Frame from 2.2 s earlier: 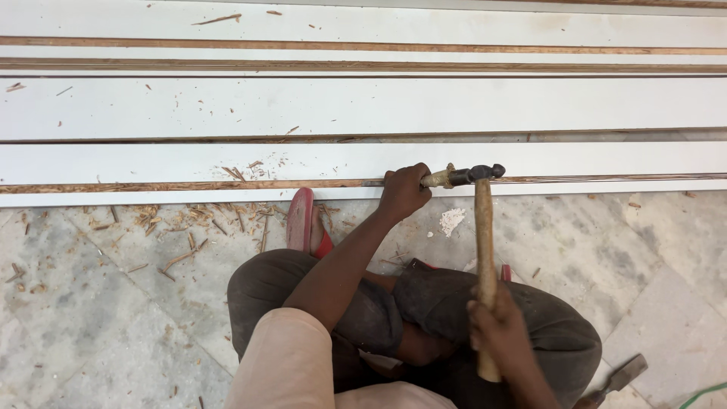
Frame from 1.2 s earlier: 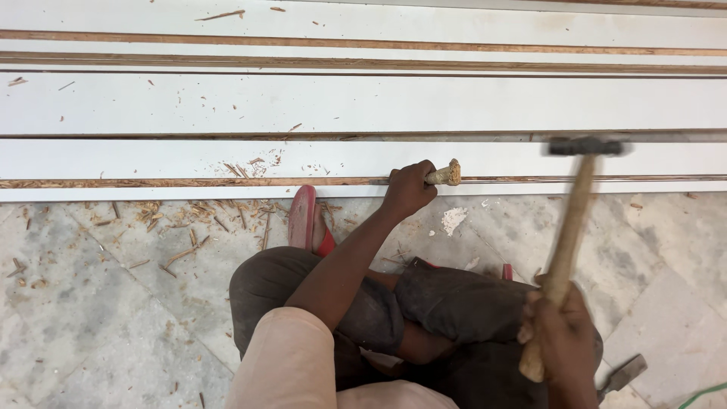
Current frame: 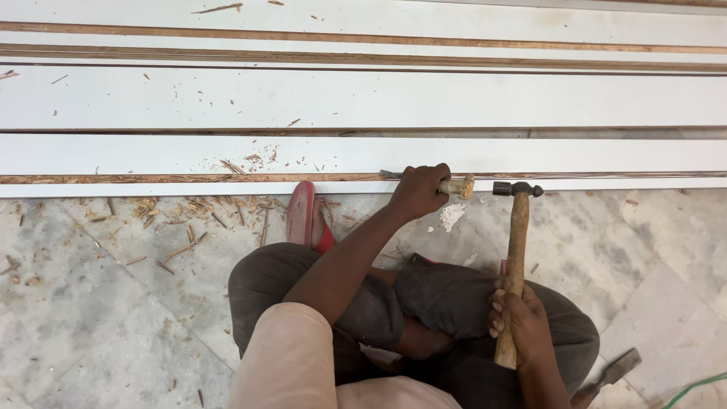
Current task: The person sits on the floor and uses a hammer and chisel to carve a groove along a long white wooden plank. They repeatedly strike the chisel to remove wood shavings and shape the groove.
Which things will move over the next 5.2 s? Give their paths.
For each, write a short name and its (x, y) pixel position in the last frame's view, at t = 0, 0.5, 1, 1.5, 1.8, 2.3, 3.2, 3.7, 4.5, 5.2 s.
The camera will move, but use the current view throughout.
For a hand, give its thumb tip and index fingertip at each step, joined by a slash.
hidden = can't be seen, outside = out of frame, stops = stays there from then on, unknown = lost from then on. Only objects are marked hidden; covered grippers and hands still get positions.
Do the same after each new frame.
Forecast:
ball-peen hammer with wooden handle: (515, 264) (506, 261) (486, 257) (472, 256) (474, 253) (479, 246) (574, 209) (534, 228) (557, 221) (517, 209)
chisel with mushroomed pale wooden handle: (433, 182) (430, 174) (394, 144) (404, 150) (407, 151) (410, 154) (411, 153) (394, 144) (404, 148) (418, 138)
left hand: (444, 197)/(444, 182) (448, 185)/(441, 173) (412, 154)/(404, 146) (425, 159)/(417, 149) (425, 162)/(416, 152) (425, 164)/(417, 150) (424, 163)/(417, 152) (412, 152)/(406, 146) (418, 158)/(409, 150) (425, 151)/(418, 143)
right hand: (499, 290)/(495, 284) (492, 289)/(489, 284) (478, 275)/(476, 277) (465, 269)/(463, 273) (465, 269)/(464, 274) (465, 273)/(466, 265) (540, 265)/(548, 254) (497, 275)/(505, 263) (509, 269)/(517, 264) (486, 245)/(487, 241)

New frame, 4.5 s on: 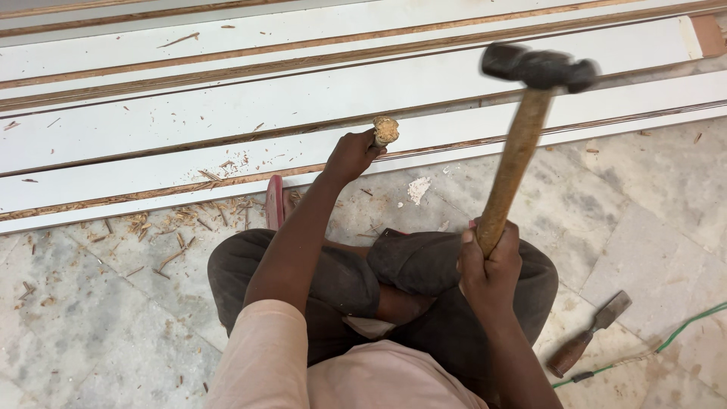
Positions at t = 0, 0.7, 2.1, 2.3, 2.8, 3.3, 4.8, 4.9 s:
ball-peen hammer with wooden handle: (507, 182) (478, 179) (462, 181) (479, 173) (461, 183) (448, 191) (461, 182) (457, 182)
chisel with mushroomed pale wooden handle: (373, 142) (386, 131) (373, 133) (376, 136) (377, 137) (378, 138) (373, 130) (369, 129)
left hand: (387, 149)/(378, 144) (395, 142)/(388, 136) (373, 143)/(373, 136) (374, 144)/(375, 139) (375, 147)/(376, 140) (374, 147)/(377, 140) (375, 142)/(377, 131) (375, 141)/(375, 131)
right hand: (469, 235)/(478, 230) (453, 219)/(456, 216) (441, 220)/(443, 213) (446, 215)/(451, 210) (434, 222)/(439, 218) (429, 225)/(432, 227) (435, 220)/(437, 213) (433, 220)/(436, 214)

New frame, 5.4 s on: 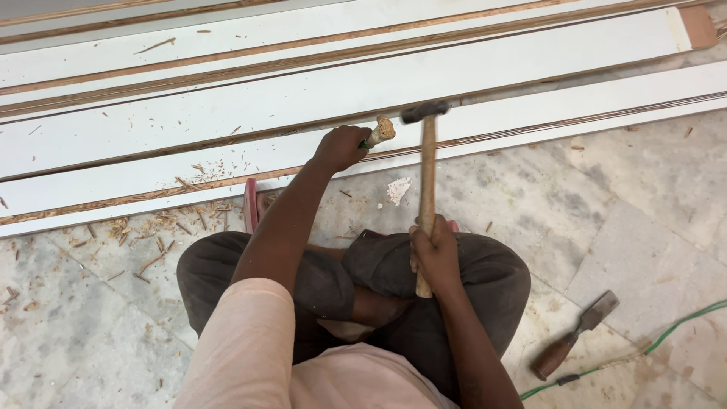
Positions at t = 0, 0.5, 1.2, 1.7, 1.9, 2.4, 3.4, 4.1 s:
ball-peen hammer with wooden handle: (427, 191) (434, 183) (429, 187) (440, 180) (447, 181) (388, 210) (421, 190) (418, 195)
chisel with mushroomed pale wooden handle: (363, 142) (365, 143) (366, 145) (350, 143) (355, 146) (336, 161) (354, 138) (358, 139)
left hand: (364, 152)/(366, 143) (366, 153)/(369, 144) (359, 153)/(363, 150) (351, 154)/(351, 144) (356, 156)/(360, 145) (340, 162)/(346, 162) (361, 149)/(359, 141) (363, 149)/(361, 139)
right hand: (413, 228)/(415, 223) (419, 225)/(419, 216) (413, 225)/(416, 223) (419, 222)/(421, 214) (423, 220)/(424, 213) (388, 243)/(392, 244) (407, 227)/(407, 219) (405, 232)/(407, 226)

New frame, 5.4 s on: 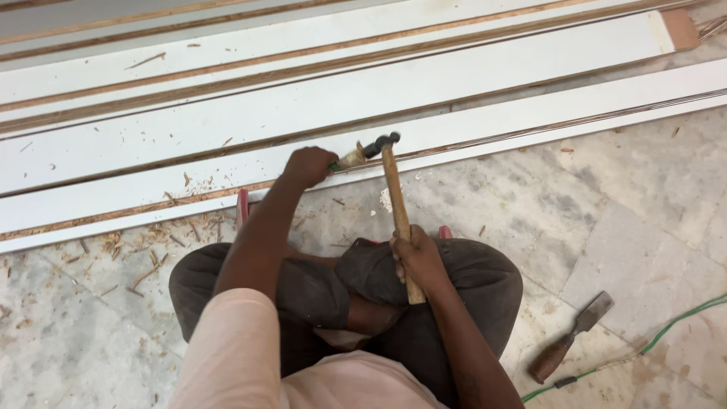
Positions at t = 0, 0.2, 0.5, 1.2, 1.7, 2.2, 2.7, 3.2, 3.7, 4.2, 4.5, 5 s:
ball-peen hammer with wooden handle: (400, 212) (414, 203) (417, 199) (406, 213) (402, 210) (403, 211) (403, 211) (403, 210) (403, 210) (405, 210) (405, 208) (415, 173)
chisel with mushroomed pale wooden handle: (334, 165) (318, 146) (311, 148) (315, 155) (326, 155) (336, 152) (336, 153) (339, 155) (340, 155) (341, 155) (342, 153) (346, 146)
left hand: (331, 172)/(333, 164) (321, 159)/(319, 151) (331, 151)/(325, 144) (336, 154)/(326, 146) (345, 153)/(340, 146) (352, 153)/(344, 153) (352, 153)/(343, 151) (354, 156)/(345, 152) (354, 157)/(346, 155) (356, 158)/(347, 154) (358, 153)/(347, 148) (362, 149)/(350, 143)
right hand: (392, 240)/(394, 239) (401, 231)/(403, 230) (403, 227)/(405, 221) (398, 232)/(401, 231) (396, 232)/(399, 228) (396, 233)/(400, 228) (396, 233)/(399, 231) (396, 233)/(399, 231) (397, 233)/(400, 230) (398, 232)/(400, 230) (399, 232)/(401, 230) (405, 230)/(419, 200)

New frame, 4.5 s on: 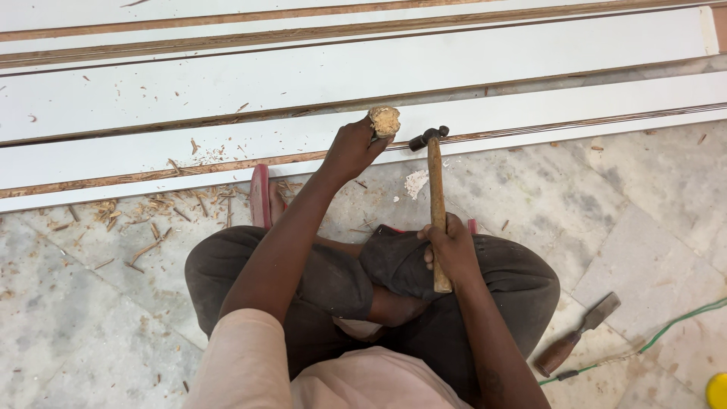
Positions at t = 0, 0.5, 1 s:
ball-peen hammer with wooden handle: (437, 202) (471, 172) (568, 144)
left hand: (391, 138)/(377, 131) (394, 134)/(379, 125) (396, 129)/(385, 117)
right hand: (430, 227)/(429, 224) (454, 232)/(468, 201) (541, 233)/(555, 202)

